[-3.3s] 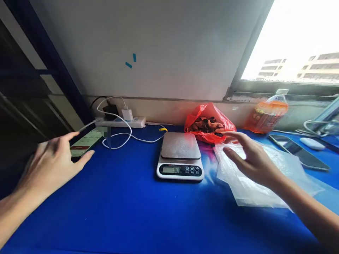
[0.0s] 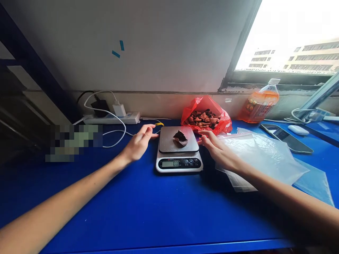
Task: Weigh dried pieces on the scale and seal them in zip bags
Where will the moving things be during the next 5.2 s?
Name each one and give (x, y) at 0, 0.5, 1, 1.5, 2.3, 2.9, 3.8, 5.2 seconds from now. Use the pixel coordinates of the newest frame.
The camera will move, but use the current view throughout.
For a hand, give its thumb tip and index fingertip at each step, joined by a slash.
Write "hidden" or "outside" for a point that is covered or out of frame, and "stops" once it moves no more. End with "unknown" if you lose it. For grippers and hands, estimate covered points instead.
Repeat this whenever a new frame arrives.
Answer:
long brown dried slice: hidden hidden (198, 120) (205, 133) (199, 136) (210, 134) (211, 142) (188, 139)
left hand: (152, 128)/(156, 129) (154, 135)/(153, 132) (154, 149)/(154, 133) (143, 145)/(140, 126) (139, 150)/(138, 134) (139, 150)/(140, 137) (138, 150)/(140, 139) (136, 151)/(140, 140)
right hand: (201, 137)/(198, 138) (201, 139)/(198, 143) (200, 126)/(201, 127) (209, 134)/(208, 137) (202, 142)/(207, 146) (208, 138)/(215, 144) (202, 142)/(202, 144) (192, 144)/(187, 136)

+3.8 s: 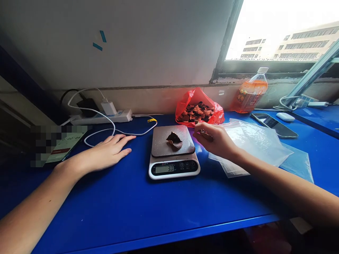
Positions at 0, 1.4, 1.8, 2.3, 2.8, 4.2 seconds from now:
long brown dried slice: (204, 134) (181, 134) stops
clear zip bag with red seal: (251, 146) (251, 146) (251, 146) (251, 146) (251, 146) (245, 150)
right hand: (195, 135)/(195, 137) (185, 137)/(179, 130) (208, 120)/(221, 127) (203, 121)/(206, 126) (201, 118)/(198, 120) (222, 133)/(224, 134)

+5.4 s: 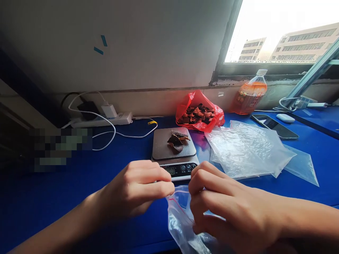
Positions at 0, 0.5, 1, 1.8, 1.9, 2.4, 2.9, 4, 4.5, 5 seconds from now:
dark curled dried piece: (175, 144) (175, 144) (175, 144) (175, 144) (174, 142) (169, 159) hidden hidden (153, 176) (157, 195)
long brown dried slice: (181, 137) (181, 137) (181, 137) (181, 137) (181, 137) (181, 137) (179, 138) (167, 171) (159, 179) (161, 203)
clear zip bag with red seal: (186, 224) (194, 222) (161, 184) (141, 172) (134, 161) (148, 172) (151, 174) (149, 175) (153, 175) (156, 204)
left hand: (164, 186)/(172, 199) (160, 206)/(158, 207) (145, 223)/(151, 149) (146, 181)/(156, 151) (142, 172)/(145, 138) (156, 187)/(161, 146) (158, 188)/(162, 144) (161, 184)/(164, 146) (163, 185)/(165, 148) (142, 150)/(147, 131)
right hand: (193, 222)/(198, 227) (186, 185)/(193, 185) (190, 191)/(188, 199) (172, 190)/(164, 168) (176, 162)/(171, 149) (179, 168)/(169, 167) (185, 140)/(185, 139) (182, 168)/(185, 176) (167, 193)/(163, 190) (182, 157)/(189, 169)

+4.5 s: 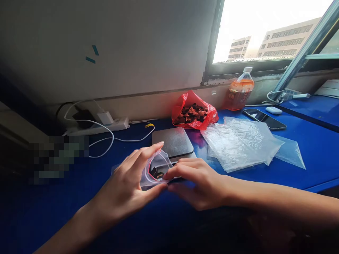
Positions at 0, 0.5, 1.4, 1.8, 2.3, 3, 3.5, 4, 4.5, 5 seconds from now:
dark curled dried piece: (155, 174) (160, 191) (166, 202) (181, 206) (198, 218) (167, 198) (162, 189) (174, 219) (176, 218) (175, 215)
long brown dried slice: (160, 176) (164, 197) (171, 214) (187, 221) (204, 240) (169, 215) (163, 201) (179, 237) (183, 236) (184, 235)
clear zip bag with red seal: (155, 171) (159, 193) (165, 193) (179, 202) (191, 214) (161, 195) (157, 185) (171, 215) (173, 214) (175, 212)
left hand: (165, 182)/(164, 147) (142, 150)/(145, 133) (147, 151)/(147, 133) (156, 159)/(157, 138) (171, 170)/(171, 172) (141, 149)/(141, 151) (141, 150)/(139, 148) (160, 169)/(162, 174) (161, 171)/(167, 174) (163, 170)/(165, 174)
right hand: (169, 188)/(165, 185) (180, 153)/(188, 164) (187, 152)/(185, 144) (181, 159)/(176, 151) (179, 172)/(178, 175) (185, 151)/(184, 154) (187, 150)/(186, 153) (177, 171)/(176, 177) (174, 173)/(175, 177) (174, 171)/(173, 175)

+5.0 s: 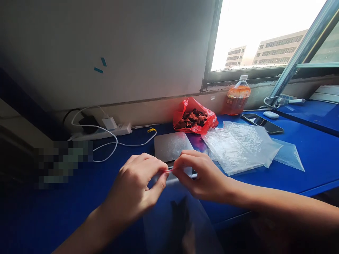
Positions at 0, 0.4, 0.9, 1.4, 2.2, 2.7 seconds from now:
dark curled dried piece: (180, 217) (179, 220) (178, 204) (160, 188) (116, 185) (116, 185)
long brown dried slice: (189, 238) (189, 240) (184, 221) (164, 200) (113, 189) (113, 189)
clear zip bag with red seal: (179, 215) (178, 216) (175, 199) (157, 184) (116, 179) (116, 179)
left hand: (167, 172)/(169, 176) (168, 173)/(169, 178) (158, 162)/(157, 168) (138, 150)/(140, 152) (121, 146)/(126, 139) (127, 149)/(132, 145)
right hand: (178, 173)/(176, 177) (176, 173)/(178, 176) (182, 156)/(184, 159) (187, 143)/(185, 148) (177, 126)/(178, 122) (175, 122)/(176, 119)

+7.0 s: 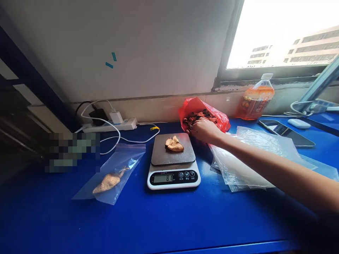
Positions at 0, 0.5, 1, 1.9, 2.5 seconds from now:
small dried piece: hidden hidden (193, 130) (180, 139) (180, 139)
right hand: (191, 130)/(194, 134) (198, 119)/(200, 122) (194, 132)/(192, 135) (207, 127)/(201, 125) (211, 127)/(209, 128)

